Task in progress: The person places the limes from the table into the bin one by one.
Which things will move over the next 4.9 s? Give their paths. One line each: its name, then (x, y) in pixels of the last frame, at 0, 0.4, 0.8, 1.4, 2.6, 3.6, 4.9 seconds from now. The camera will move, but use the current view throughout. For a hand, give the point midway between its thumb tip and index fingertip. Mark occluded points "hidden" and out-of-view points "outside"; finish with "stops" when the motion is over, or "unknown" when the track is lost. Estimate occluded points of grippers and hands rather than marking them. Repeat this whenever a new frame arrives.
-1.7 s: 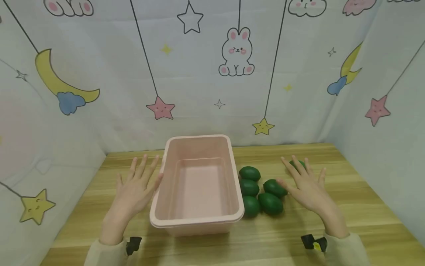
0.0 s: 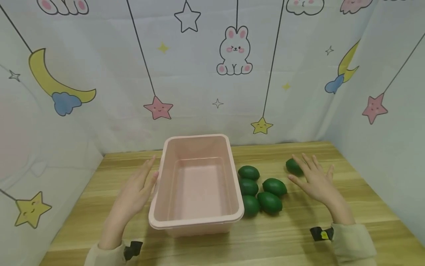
green lime: (295, 167) (295, 167) (295, 167) (295, 167) (295, 167) (294, 164) (291, 158)
left hand: (154, 163) (153, 162) (153, 166) (154, 168) (156, 174) stops

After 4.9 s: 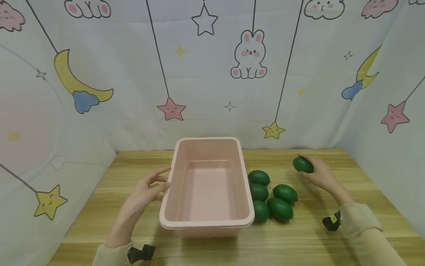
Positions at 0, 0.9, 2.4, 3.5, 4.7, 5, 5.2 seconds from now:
green lime: (303, 165) (292, 162) (262, 159) (236, 155) (216, 158) (210, 161) (208, 162)
right hand: (293, 162) (282, 159) (251, 158) (227, 155) (207, 161) (204, 163) (203, 164)

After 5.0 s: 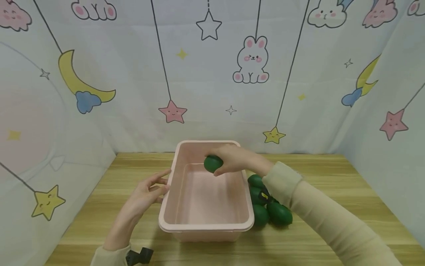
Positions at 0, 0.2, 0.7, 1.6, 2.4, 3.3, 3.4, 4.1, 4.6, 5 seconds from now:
green lime: (214, 163) (212, 164) (211, 166) (220, 186) stops
right hand: (205, 166) (204, 166) (205, 168) (207, 162) (212, 161) (220, 160) (221, 161) (228, 165) (235, 168) (241, 171)

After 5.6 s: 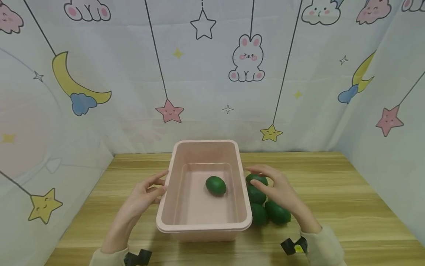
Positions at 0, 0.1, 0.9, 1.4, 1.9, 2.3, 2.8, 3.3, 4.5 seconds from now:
right hand: (244, 174) (245, 175) (258, 176) (266, 176) (274, 177) (277, 179) (276, 184) (275, 187) (275, 189)

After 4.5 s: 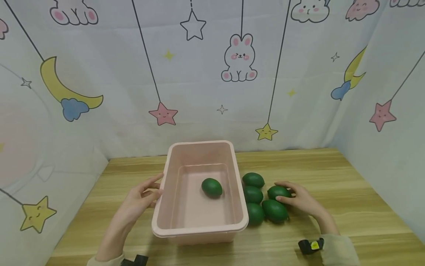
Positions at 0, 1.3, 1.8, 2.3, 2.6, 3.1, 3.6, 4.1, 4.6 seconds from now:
green lime: (279, 194) (283, 188) (283, 184) (279, 178) (275, 175) (270, 171) (265, 167) (257, 162) (250, 159)
right hand: (271, 188) (276, 182) (275, 178) (270, 173) (266, 171) (260, 167) (255, 164) (247, 160) (240, 158)

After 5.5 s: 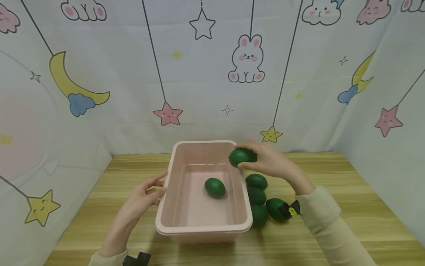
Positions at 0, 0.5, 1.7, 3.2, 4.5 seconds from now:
green lime: (242, 157) (235, 155) (218, 151) (214, 159) (223, 180)
right hand: (232, 156) (225, 154) (208, 152) (207, 160) (211, 158)

